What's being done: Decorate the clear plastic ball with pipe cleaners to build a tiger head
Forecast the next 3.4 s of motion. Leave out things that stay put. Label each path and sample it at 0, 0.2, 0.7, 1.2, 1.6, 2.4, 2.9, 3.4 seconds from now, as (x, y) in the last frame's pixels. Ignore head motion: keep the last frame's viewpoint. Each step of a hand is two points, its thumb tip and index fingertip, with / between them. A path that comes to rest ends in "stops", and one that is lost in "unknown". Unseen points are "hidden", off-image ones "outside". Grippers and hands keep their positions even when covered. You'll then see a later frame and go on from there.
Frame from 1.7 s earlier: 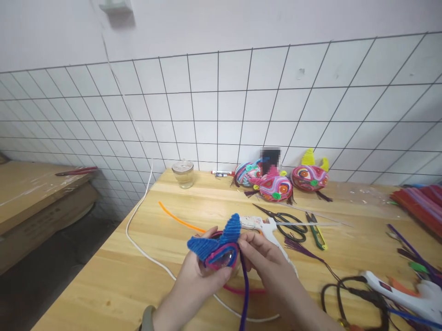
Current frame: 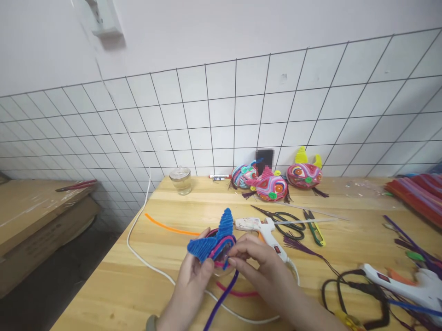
clear plastic ball with blue ears and pipe cleaners: (217, 248) (217, 248) (216, 248) (219, 251) (222, 255) (220, 257) (218, 256) (210, 251)
left hand: (215, 255)/(212, 229) (220, 261)/(212, 228) (222, 261)/(210, 230) (228, 275)/(212, 233) (230, 282)/(213, 233) (223, 265)/(219, 231) (222, 261)/(217, 231) (214, 246)/(208, 229)
right hand: (231, 259)/(226, 261) (231, 258)/(228, 260) (230, 257)/(231, 249) (230, 249)/(237, 242) (236, 244)/(228, 229) (232, 271)/(223, 235) (230, 273)/(226, 231) (233, 259)/(229, 258)

